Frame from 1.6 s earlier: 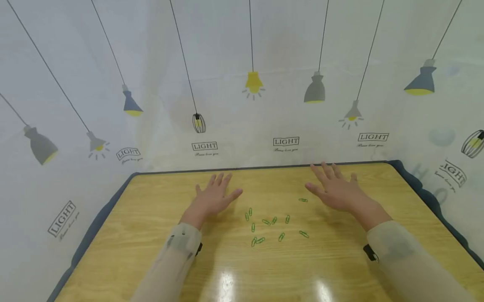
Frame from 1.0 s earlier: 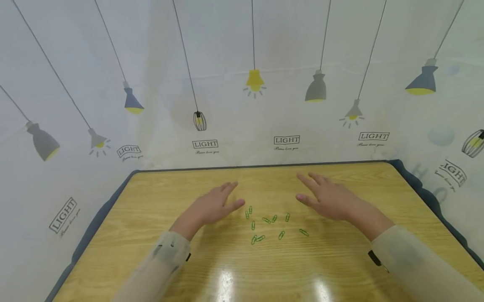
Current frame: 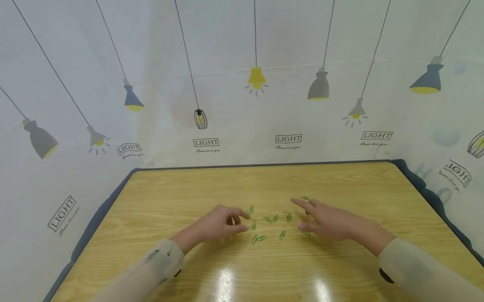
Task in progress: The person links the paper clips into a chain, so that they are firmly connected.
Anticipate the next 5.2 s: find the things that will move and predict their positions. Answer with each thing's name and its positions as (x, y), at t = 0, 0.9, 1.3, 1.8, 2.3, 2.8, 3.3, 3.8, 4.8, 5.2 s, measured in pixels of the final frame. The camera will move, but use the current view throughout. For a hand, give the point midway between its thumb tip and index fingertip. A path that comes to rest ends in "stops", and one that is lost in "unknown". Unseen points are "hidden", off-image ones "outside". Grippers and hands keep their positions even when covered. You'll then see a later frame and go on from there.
green paper clip: (255, 239) (255, 239) (257, 239) (257, 243) (258, 246) (262, 211) (267, 196) (269, 209) (271, 213) (270, 214)
green paper clip: (306, 232) (306, 232) (305, 231) (303, 232) (303, 233) (297, 199) (286, 199) (279, 207) (274, 211) (274, 211)
left hand: (249, 220) (256, 234) (256, 236) (253, 237) (254, 239) (260, 209) (264, 194) (263, 207) (266, 211) (265, 211)
right hand: (292, 209) (298, 226) (302, 229) (302, 230) (302, 229) (292, 198) (285, 195) (280, 204) (275, 208) (276, 209)

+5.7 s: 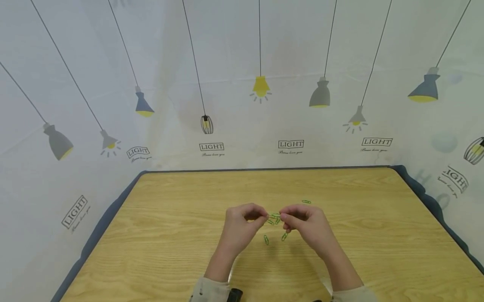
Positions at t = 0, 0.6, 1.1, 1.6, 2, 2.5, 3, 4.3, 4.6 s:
right hand: (279, 212) (282, 211) (282, 212) (281, 211) (278, 213) (275, 214) (276, 212) (286, 234) (285, 233)

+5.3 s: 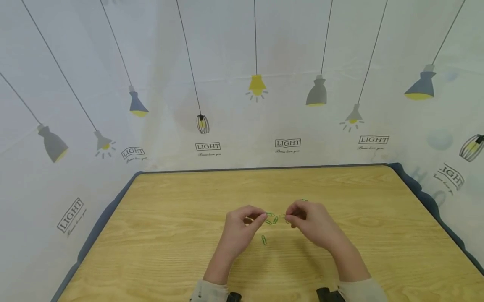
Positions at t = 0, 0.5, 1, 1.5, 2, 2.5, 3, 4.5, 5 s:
right hand: (284, 215) (278, 212) (275, 213) (276, 213) (280, 212) (280, 212) (277, 212) (286, 203) (287, 206)

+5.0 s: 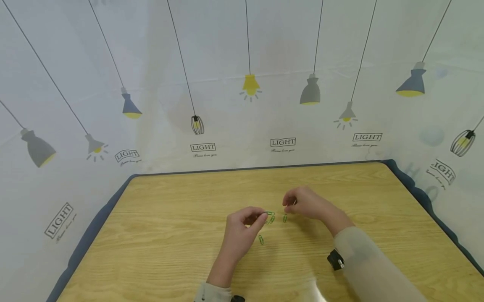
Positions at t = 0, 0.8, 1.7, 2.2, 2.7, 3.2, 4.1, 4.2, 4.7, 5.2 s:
green paper clip: (284, 218) (284, 219) (283, 206) (281, 197) (273, 198) (270, 203) (273, 206) (273, 206) (274, 201) (272, 202)
left hand: (267, 211) (268, 211) (265, 204) (267, 206) (267, 205) (266, 204) (266, 204) (265, 204) (271, 205) (275, 202)
right hand: (283, 205) (282, 213) (281, 203) (278, 194) (274, 197) (271, 202) (275, 203) (275, 203) (277, 201) (273, 202)

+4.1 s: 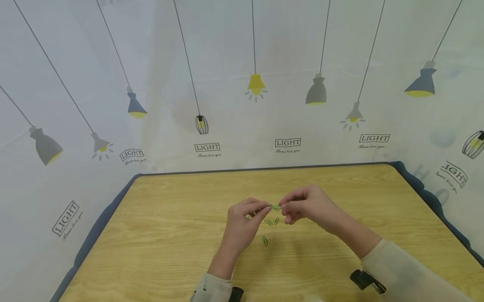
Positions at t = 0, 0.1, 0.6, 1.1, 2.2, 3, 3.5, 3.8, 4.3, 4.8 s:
green paper clip: (278, 207) (278, 207) (279, 202) (278, 203) (271, 206) (270, 206) stops
left hand: (271, 205) (270, 204) (276, 206) (280, 203) (270, 205) (269, 206) stops
right hand: (280, 204) (280, 204) (283, 201) (279, 203) (277, 198) (273, 206) (276, 214) stops

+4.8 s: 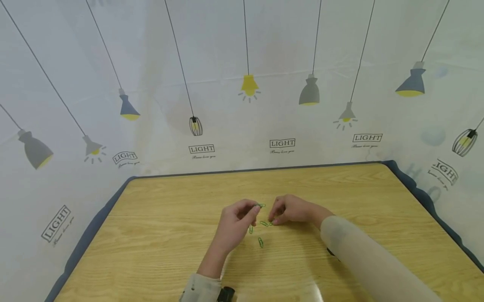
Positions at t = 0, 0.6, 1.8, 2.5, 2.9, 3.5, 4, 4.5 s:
green paper clip: (271, 223) (273, 219) (272, 198) (270, 206) (271, 206) (276, 205) (273, 207) (269, 206)
left hand: (261, 205) (263, 205) (264, 205) (268, 206) (268, 207) (267, 206) (270, 210) (272, 205)
right hand: (270, 218) (273, 213) (274, 196) (271, 202) (273, 202) (279, 199) (275, 202) (274, 203)

